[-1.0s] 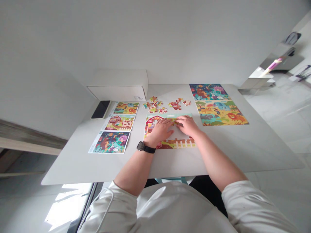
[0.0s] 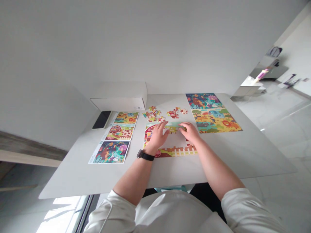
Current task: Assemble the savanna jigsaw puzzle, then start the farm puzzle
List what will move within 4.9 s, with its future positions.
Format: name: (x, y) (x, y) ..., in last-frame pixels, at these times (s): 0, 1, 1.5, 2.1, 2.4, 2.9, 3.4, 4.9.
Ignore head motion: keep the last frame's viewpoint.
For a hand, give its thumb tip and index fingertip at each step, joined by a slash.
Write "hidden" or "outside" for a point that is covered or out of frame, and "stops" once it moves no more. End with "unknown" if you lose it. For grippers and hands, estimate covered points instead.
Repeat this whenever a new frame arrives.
red barn puzzle section: (173, 114) (173, 114) (173, 114) (172, 114) (175, 112) (171, 123) (165, 124) (157, 125)
left hand: (167, 130)/(169, 123) (143, 117)/(144, 129) (137, 117)/(140, 128) (137, 118)/(139, 128) (147, 117)/(147, 127) (168, 127)/(163, 124) (163, 125)/(159, 124) (156, 128)/(157, 122)
right hand: (180, 128)/(177, 126) (190, 116)/(188, 112) (176, 113)/(174, 111) (173, 112)/(172, 112) (175, 114)/(179, 114) (174, 124)/(175, 124) (172, 126)/(172, 125) (171, 128)/(171, 129)

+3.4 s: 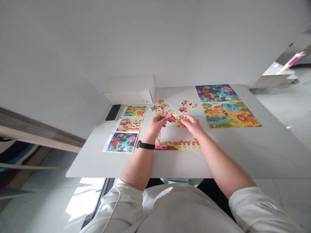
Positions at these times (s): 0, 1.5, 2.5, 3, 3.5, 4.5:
red barn puzzle section: (172, 117) (164, 118) (163, 123) (164, 124) (170, 125) (172, 125)
left hand: (170, 118)/(166, 118) (163, 121)/(164, 115) (161, 128)/(163, 123) (161, 127)/(164, 122) (168, 127)/(170, 122) (169, 127)/(173, 125)
right hand: (179, 120)/(179, 118) (178, 121)/(178, 122) (178, 121)/(178, 123) (178, 123)/(177, 124) (183, 122)/(181, 122) (180, 127)/(177, 126)

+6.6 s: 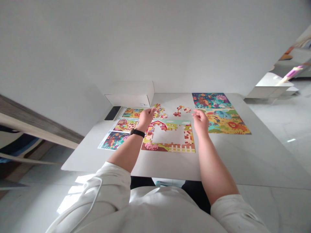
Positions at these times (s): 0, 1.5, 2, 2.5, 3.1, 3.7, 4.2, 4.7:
red, white and green puzzle section: (163, 116) (171, 118) (174, 123) (175, 123) (175, 129) (173, 133) stops
left hand: (154, 109)/(153, 116) (170, 117)/(168, 120) (169, 122)/(168, 125) (171, 128)/(170, 122) (170, 134)/(173, 129) (169, 137)/(173, 133) (170, 136)/(172, 133) (172, 135)/(173, 131)
right hand: (195, 116)/(193, 111) (184, 117)/(182, 113) (176, 121)/(177, 120) (178, 121)/(178, 120) (177, 128)/(176, 127) (174, 133)/(173, 131) (175, 133)/(173, 131) (176, 132)/(174, 128)

